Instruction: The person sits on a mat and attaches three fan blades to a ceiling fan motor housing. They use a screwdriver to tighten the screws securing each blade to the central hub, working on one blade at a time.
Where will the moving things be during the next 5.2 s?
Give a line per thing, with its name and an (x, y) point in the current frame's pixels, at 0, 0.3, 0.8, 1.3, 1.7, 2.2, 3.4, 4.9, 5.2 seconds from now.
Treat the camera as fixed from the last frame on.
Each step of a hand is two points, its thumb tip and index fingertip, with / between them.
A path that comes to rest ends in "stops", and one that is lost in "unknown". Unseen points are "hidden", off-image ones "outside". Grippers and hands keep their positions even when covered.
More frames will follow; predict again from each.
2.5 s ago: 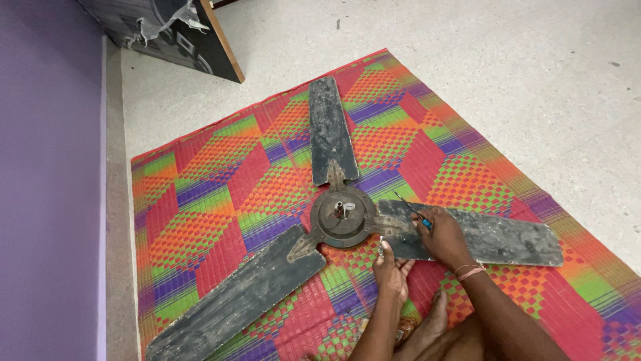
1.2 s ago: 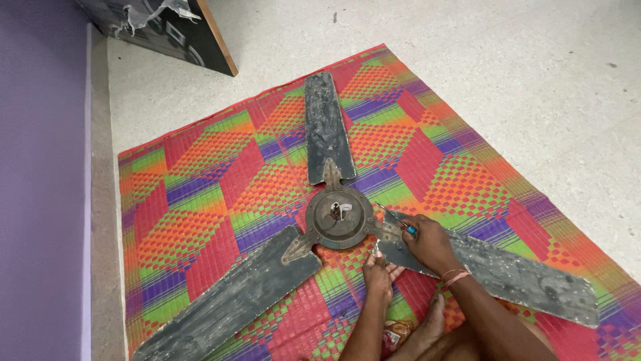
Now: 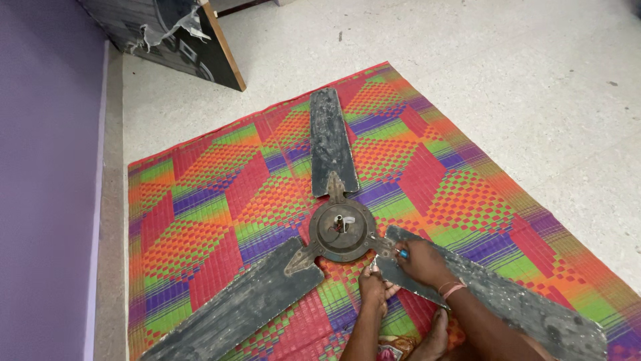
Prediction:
blue-handled screwdriver: (397, 250) (390, 227) (373, 226) (371, 226) (371, 229) (373, 229) (400, 225) (384, 227) (384, 226)
right hand: (398, 260)/(397, 252) (389, 236)/(388, 228) (374, 236)/(374, 228) (373, 235)/(373, 228) (371, 237)/(372, 229) (371, 237)/(372, 228) (405, 232)/(408, 221) (386, 231)/(394, 216) (386, 230)/(394, 216)

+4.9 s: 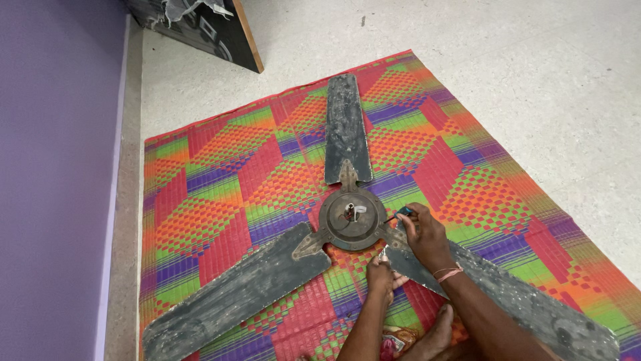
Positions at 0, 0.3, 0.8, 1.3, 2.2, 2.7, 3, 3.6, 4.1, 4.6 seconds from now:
right hand: (401, 219)/(410, 204) (401, 218)/(410, 204) (400, 218)/(409, 203) (403, 215)/(402, 204) stops

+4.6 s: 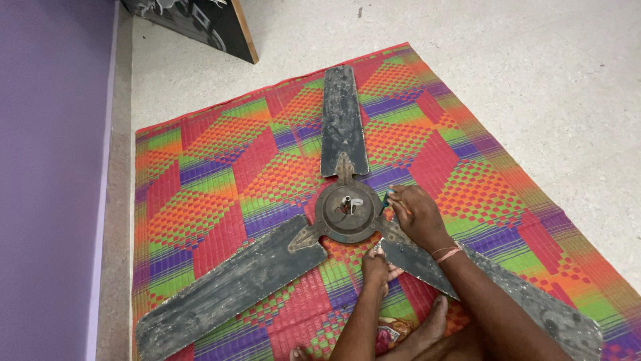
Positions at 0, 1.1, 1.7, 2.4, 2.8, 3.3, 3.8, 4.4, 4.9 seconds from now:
right hand: (389, 203)/(393, 196) (386, 205)/(391, 197) (388, 206)/(394, 196) (384, 207)/(390, 197) (384, 208)/(389, 196) (385, 208)/(390, 197) (390, 202)/(395, 194) (382, 220)/(382, 208) (382, 237)/(382, 215)

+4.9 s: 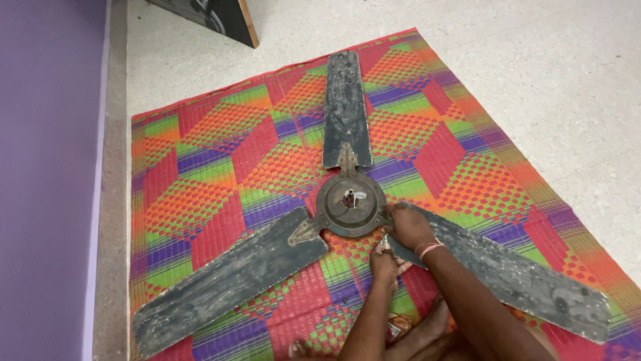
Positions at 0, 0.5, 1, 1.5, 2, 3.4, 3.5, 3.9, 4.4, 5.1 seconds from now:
blue-handled screwdriver: hidden hidden (407, 199) (400, 199) (399, 197) (399, 197) (399, 196) (398, 196) stops
right hand: (385, 230)/(385, 209) (383, 228)/(384, 204) (404, 197)/(414, 178) (396, 201)/(413, 191) (394, 198)/(412, 189) (392, 199)/(413, 190) (392, 199)/(412, 189) (391, 199)/(411, 190) (391, 200)/(411, 190) (393, 197)/(404, 189)

